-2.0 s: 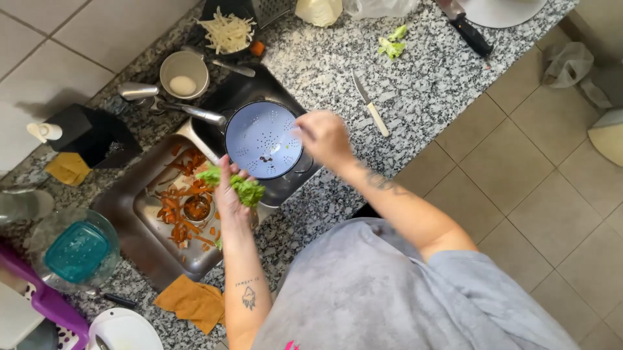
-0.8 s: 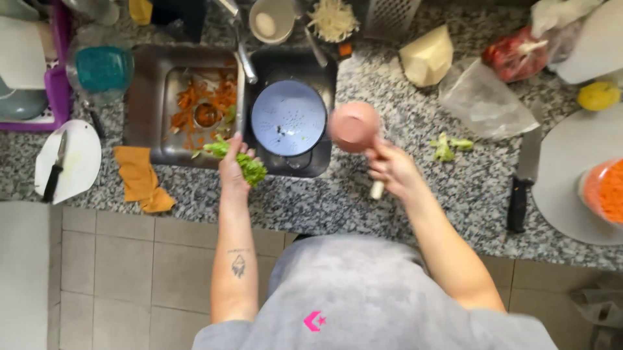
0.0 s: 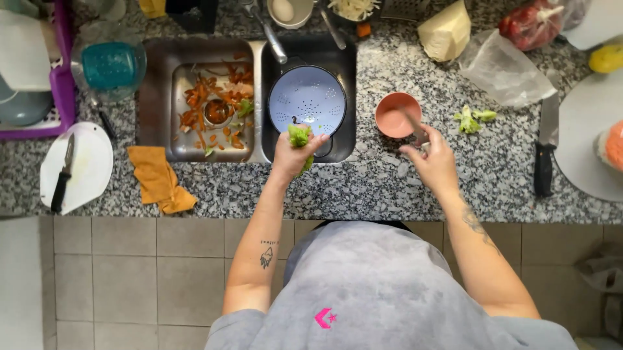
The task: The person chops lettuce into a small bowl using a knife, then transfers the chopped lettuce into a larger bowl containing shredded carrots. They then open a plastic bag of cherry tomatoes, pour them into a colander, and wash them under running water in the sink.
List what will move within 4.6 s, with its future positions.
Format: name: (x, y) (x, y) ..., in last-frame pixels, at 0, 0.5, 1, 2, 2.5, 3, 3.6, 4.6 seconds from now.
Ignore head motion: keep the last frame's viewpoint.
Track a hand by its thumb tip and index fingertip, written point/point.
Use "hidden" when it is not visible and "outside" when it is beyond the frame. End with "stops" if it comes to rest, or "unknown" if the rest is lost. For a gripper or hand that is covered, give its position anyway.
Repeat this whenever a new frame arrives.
bunch of green lettuce: (301, 142) (332, 148) (312, 130) (311, 163) (365, 141) (363, 124) (376, 123) (384, 120)
small white-handled knife: (420, 134) (367, 133) (316, 95) (339, 127) (381, 131) (401, 102) (410, 103) (415, 97)
left hand: (325, 137)/(310, 148) (356, 149)/(338, 154) (331, 133)/(327, 130) (323, 158)/(312, 171) (368, 149)/(367, 145) (378, 129)/(377, 126) (390, 129)/(384, 127) (398, 114)/(393, 115)
right hand: (399, 149)/(419, 130) (346, 148)/(349, 133) (317, 113)/(319, 116) (324, 145)/(336, 128) (370, 148)/(379, 149) (392, 113)/(390, 128) (403, 111)/(392, 126) (407, 107)/(400, 128)

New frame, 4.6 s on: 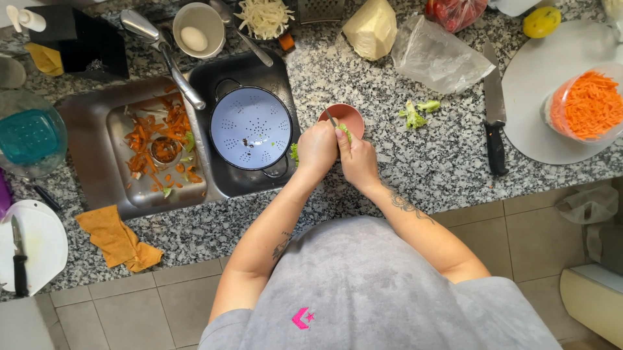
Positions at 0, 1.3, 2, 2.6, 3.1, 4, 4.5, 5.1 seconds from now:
bunch of green lettuce: (323, 142) (332, 135) (315, 131) (313, 133) (340, 141) (332, 171) (336, 155) (323, 142)
small white-handled knife: (338, 129) (343, 137) (339, 148) (355, 145) (342, 135) (355, 147) (401, 160) (351, 142)
left hand: (336, 134)/(332, 135) (334, 146)/(329, 126) (331, 124)/(308, 109) (330, 126)/(324, 132) (342, 151)/(338, 145) (340, 180)/(336, 163) (345, 154)/(340, 146) (338, 155)/(328, 144)
right hand: (338, 132)/(340, 150) (348, 117)/(349, 148) (328, 135)/(329, 125) (337, 145)/(338, 137) (330, 149)/(346, 148) (367, 110)/(353, 150) (416, 120)/(390, 153) (328, 162)/(351, 151)

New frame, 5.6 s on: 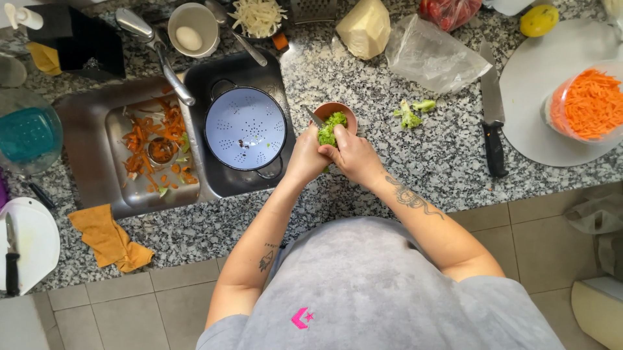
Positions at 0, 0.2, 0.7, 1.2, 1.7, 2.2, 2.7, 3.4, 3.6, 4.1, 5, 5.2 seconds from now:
bunch of green lettuce: (326, 136) (326, 134) (321, 138) (302, 139) (302, 137) (299, 130) (321, 135) (318, 131) (305, 132) (321, 145) (324, 131) (327, 134)
small white-handled knife: (329, 131) (327, 134) (333, 139) (340, 145) (334, 145) (345, 133) (324, 130) (333, 139) (336, 142) (328, 138) stops
left hand: (335, 150)/(326, 139) (330, 147)/(329, 140) (324, 144)/(321, 137) (311, 139)/(308, 135) (332, 136)/(300, 115) (322, 129)/(312, 130) (324, 146)/(324, 136) (320, 139)/(318, 133) (316, 135)/(310, 131) (336, 152)/(328, 156) (325, 139)/(323, 134) (323, 141)/(319, 132)
right hand: (320, 147)/(335, 141) (321, 144)/(334, 136) (327, 122)/(333, 152) (356, 114)/(328, 151) (319, 139)/(319, 131) (326, 145)/(334, 136) (313, 147)/(329, 139) (327, 122)/(337, 153) (339, 117)/(339, 146) (311, 169)/(335, 148) (321, 138)/(333, 157) (325, 126)/(332, 158)

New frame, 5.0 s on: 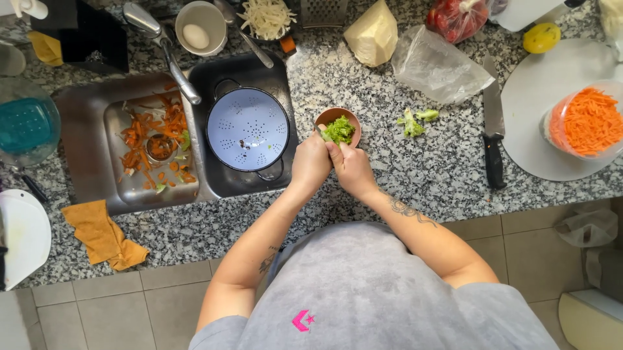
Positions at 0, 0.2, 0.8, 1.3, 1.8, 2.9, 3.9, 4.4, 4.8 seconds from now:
bunch of green lettuce: (329, 137) (331, 140) (300, 145) (308, 153) (329, 148) (301, 144) (325, 150) (327, 143) (315, 148)
small white-handled knife: (327, 143) (331, 145) (345, 152) (343, 147) (332, 141) (344, 149) (329, 142) (322, 146) (338, 149)
left hand: (330, 145)/(328, 139) (327, 147)/(324, 138) (323, 152)/(314, 138) (327, 154)/(322, 149) (333, 156)/(329, 141) (318, 143)/(313, 140) (332, 160)/(329, 149) (326, 153)/(322, 142) (321, 150)/(315, 145)
right hand: (326, 144)/(336, 162) (331, 132)/(336, 164) (368, 121)/(347, 155) (342, 145)/(342, 162) (320, 161)/(338, 146) (357, 119)/(345, 153) (316, 163)/(335, 145) (321, 153)/(332, 145) (345, 121)/(339, 152)

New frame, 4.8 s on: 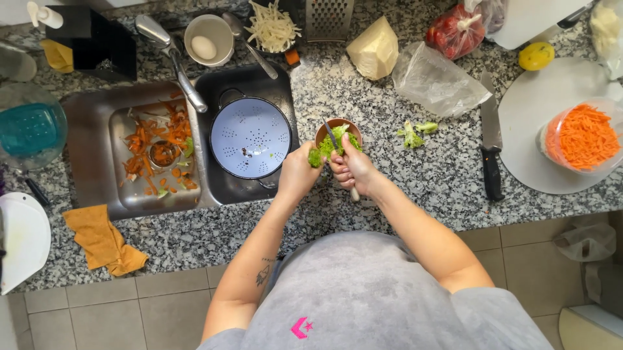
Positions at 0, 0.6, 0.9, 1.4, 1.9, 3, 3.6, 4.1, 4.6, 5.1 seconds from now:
bunch of green lettuce: (317, 156) (315, 158) (318, 165) (330, 153) (329, 151) (304, 145) (313, 160) (333, 143) (323, 143) (332, 145)
small white-handled knife: (340, 157) (347, 154) (337, 150) (329, 147) hidden (364, 150) (361, 152) (368, 137) (366, 133) (336, 135)
left hand: (323, 158)/(317, 153) (325, 159)/(317, 155) (330, 175)/(320, 161) (330, 167)/(319, 147) (323, 161)/(318, 142) (319, 149)/(307, 139) (314, 165)/(314, 153) (327, 152)/(332, 130) (323, 152)/(326, 138) (340, 150)/(326, 143)
right hand: (347, 131)/(341, 160) (328, 161)/(336, 164) (317, 183)/(340, 162) (326, 161)/(336, 147) (334, 134)/(340, 163) (380, 117)/(349, 147) (348, 142)/(352, 159) (347, 149)/(355, 143) (352, 135)/(359, 135) (320, 156)/(340, 149)

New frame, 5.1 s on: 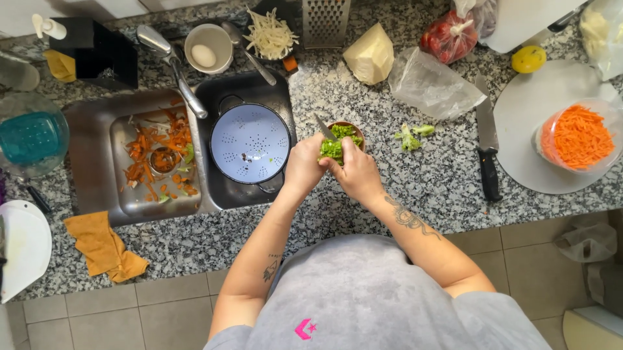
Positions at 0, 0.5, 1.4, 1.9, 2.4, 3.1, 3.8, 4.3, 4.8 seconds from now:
small white-handled knife: (335, 140) (330, 146) (337, 148) (335, 141) (330, 141) (341, 163) (350, 169) (344, 165) (345, 160)
left hand: (339, 154)/(325, 148) (331, 161)/(326, 140) (332, 170)/(327, 146) (334, 157)/(336, 149) (324, 158)/(328, 159) (329, 159)/(328, 158) (326, 152)/(327, 158) (328, 154)/(328, 155) (343, 155)/(331, 146)
right hand: (319, 161)/(339, 154) (331, 155)/(341, 172) (323, 162)/(345, 173) (338, 147)/(348, 169) (333, 146)/(342, 172) (336, 146)/(340, 177) (348, 137)/(342, 167) (341, 138)/(343, 168) (356, 139)/(349, 163)

